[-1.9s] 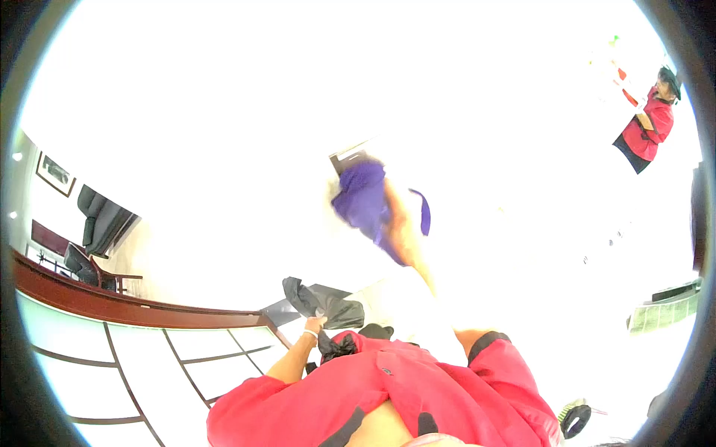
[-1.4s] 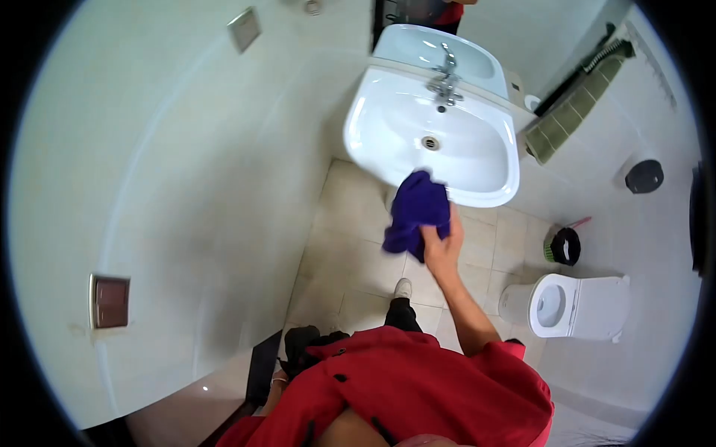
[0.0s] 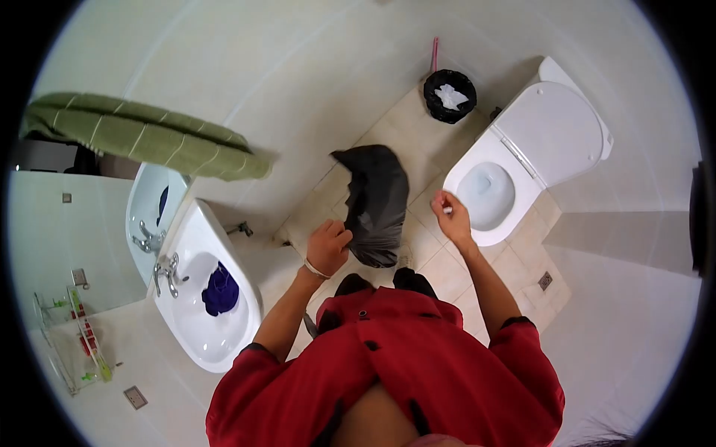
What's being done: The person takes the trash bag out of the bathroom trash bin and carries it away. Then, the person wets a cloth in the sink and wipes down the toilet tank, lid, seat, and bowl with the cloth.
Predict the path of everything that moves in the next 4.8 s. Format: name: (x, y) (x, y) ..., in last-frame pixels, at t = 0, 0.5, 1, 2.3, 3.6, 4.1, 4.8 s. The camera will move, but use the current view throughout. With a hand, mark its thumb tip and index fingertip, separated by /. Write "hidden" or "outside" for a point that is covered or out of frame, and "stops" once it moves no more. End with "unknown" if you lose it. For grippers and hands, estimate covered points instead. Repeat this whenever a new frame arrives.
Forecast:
loose black trash bag: (376, 205) (388, 134) (407, 98) (427, 110) (430, 103) (421, 111) (396, 134)
green bin with black liner: (450, 96) (450, 96) (450, 96) (444, 83) (451, 84) (453, 99) (456, 109)
left hand: (343, 242)/(344, 239) (344, 136)/(339, 131) (346, 106)/(340, 98) (393, 84)/(390, 80) (398, 90)/(401, 89) (392, 121)/(396, 120) (354, 139)/(354, 134)
right hand: (433, 204)/(437, 195) (433, 124)/(432, 125) (459, 105)/(450, 100) (458, 119)/(464, 112) (462, 116)/(468, 113) (454, 113)/(455, 116) (430, 113)/(430, 113)

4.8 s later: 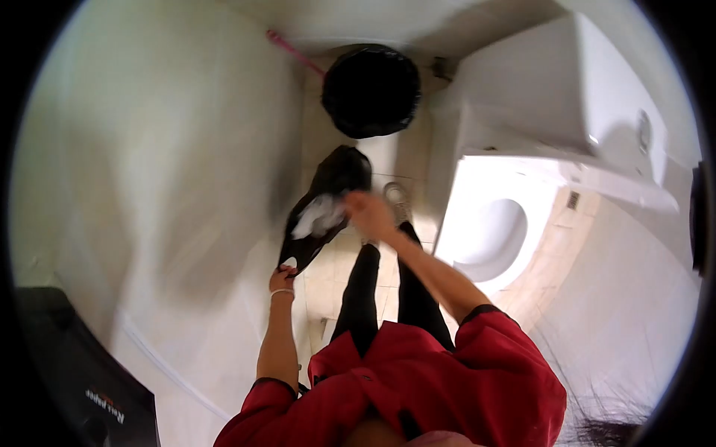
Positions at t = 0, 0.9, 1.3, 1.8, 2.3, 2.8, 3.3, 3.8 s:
loose black trash bag: (324, 207) (344, 360) (375, 424) (418, 440) (449, 445) (477, 430) (464, 422) (436, 421)
left hand: (288, 269)/(283, 265) (314, 374)/(323, 377) (389, 420)/(392, 416) (424, 436)/(423, 433) outside/(453, 446) (474, 433)/(475, 427) (501, 413)/(500, 411) (494, 436)/(494, 435)
right hand: (346, 208)/(346, 202) (399, 357)/(388, 348) (408, 435)/(399, 434) (430, 441)/(426, 442) (457, 441)/(456, 441) (473, 431)/(471, 432) (459, 425)/(456, 424) (432, 425)/(428, 423)

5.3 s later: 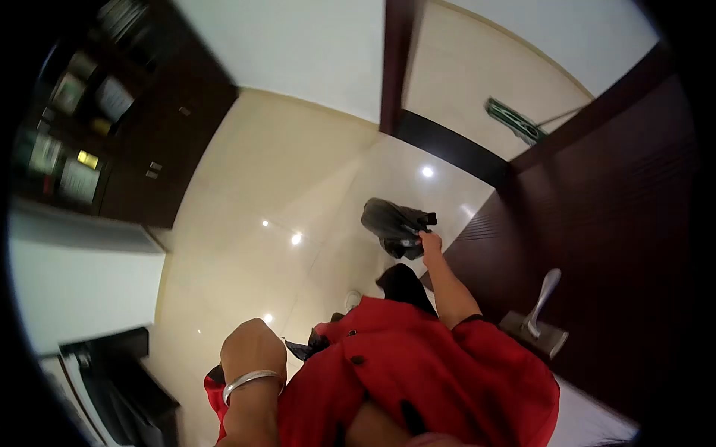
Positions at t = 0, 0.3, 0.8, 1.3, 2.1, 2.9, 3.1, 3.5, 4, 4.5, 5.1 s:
loose black trash bag: (395, 227) (433, 175) (472, 110) (435, 41) (394, 66) hidden hidden hidden hidden hidden hidden
right hand: (421, 233)/(420, 237) (443, 169)/(444, 172) (475, 98)/(474, 99) (432, 46)/(439, 49) (397, 72)/(405, 80) (405, 114)/(408, 118) (366, 127)/(370, 129) (280, 176)/(282, 174) (291, 391)/(294, 387) (313, 404)/(307, 401) outside

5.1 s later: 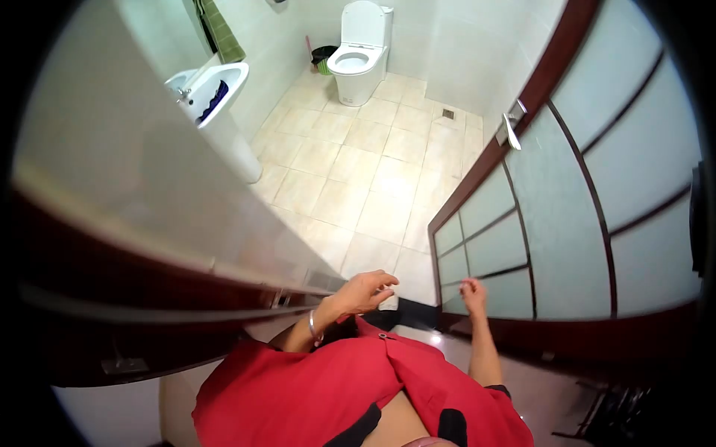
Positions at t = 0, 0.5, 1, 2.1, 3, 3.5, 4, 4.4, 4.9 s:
purple cloth: (215, 99) (215, 99) (215, 99) (215, 99) (203, 104) (204, 115) (216, 109) (202, 101) (204, 96)
left hand: (391, 292)/(395, 284) (339, 212)/(336, 207) (256, 131)/(254, 131) (193, 84)/(195, 84) (191, 105)/(198, 99) (187, 108)/(191, 120) (196, 114)/(199, 117) (184, 100)/(190, 98) (188, 99)/(197, 94)
right hand: (464, 284)/(462, 281) (425, 213)/(427, 217) (291, 99)/(290, 101) (173, 80)/(172, 82) (187, 95)/(188, 95) (200, 98)/(201, 97) (204, 92)/(204, 91) (189, 85)/(187, 87) (188, 79)/(184, 80)

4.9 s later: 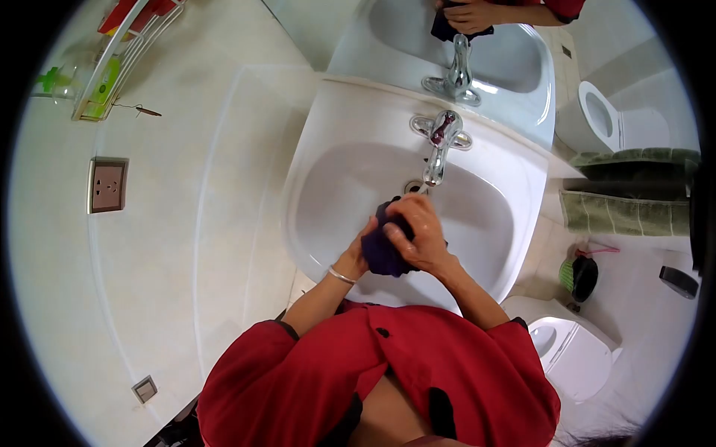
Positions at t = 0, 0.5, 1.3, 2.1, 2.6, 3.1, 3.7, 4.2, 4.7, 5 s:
purple cloth: (385, 242) (394, 229) (395, 226) (411, 226) (400, 259) (381, 236) (451, 286) (580, 311) (564, 368) (575, 409)
left hand: (369, 214)/(396, 217) (366, 210)/(394, 210) (375, 225)/(400, 211) (414, 257)/(398, 226) (387, 242)/(415, 271) (397, 261)/(383, 262) (458, 301)/(460, 287) (592, 316)/(587, 307) (576, 373)/(573, 372) (622, 362)/(622, 360)
right hand: (395, 229)/(394, 213) (430, 216)/(438, 188) (417, 195)/(375, 187) (408, 206)/(415, 206) (418, 237)/(408, 226) (389, 218)/(384, 218) (483, 291)/(500, 269) (565, 345)/(564, 334) (565, 377)/(573, 368) (578, 424)/(581, 416)

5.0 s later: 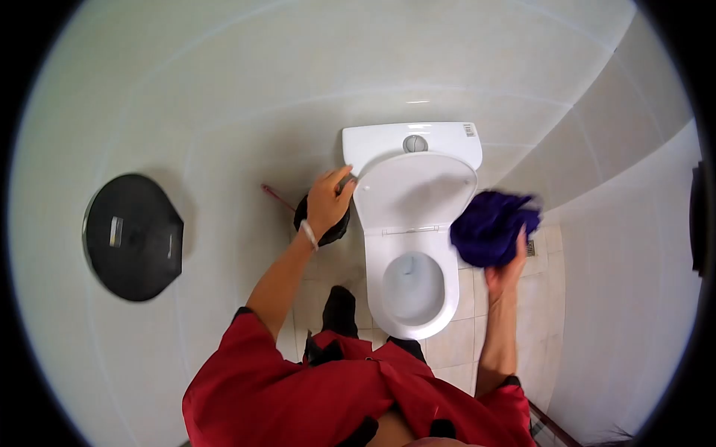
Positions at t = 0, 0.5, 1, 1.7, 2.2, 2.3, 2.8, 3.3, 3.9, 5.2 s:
purple cloth: (490, 228) (380, 138) (448, 131) (439, 150) (438, 148) (438, 147) (429, 146) (358, 215) hidden (372, 241)
white toilet lid: (415, 192) (419, 188) (416, 182) (416, 182) (416, 182) (416, 182) (419, 208) (422, 266) (415, 278) (415, 278)
left hand: (351, 183)/(351, 175) (343, 173)/(347, 171) (376, 128)/(384, 124) (398, 144)/(414, 133) (405, 148)/(410, 147) (404, 149)/(408, 148) (396, 219)/(402, 201) (398, 318)/(411, 310) (399, 328)/(408, 324) (399, 328)/(401, 325)
right hand: (523, 228)/(504, 211) (373, 159)/(357, 150) (456, 145)/(449, 128) (455, 153)/(442, 145) (450, 155)/(441, 139) (449, 153)/(441, 138) (439, 156)/(438, 140) (352, 226)/(343, 220) (414, 219)/(421, 215) (380, 252)/(372, 245)

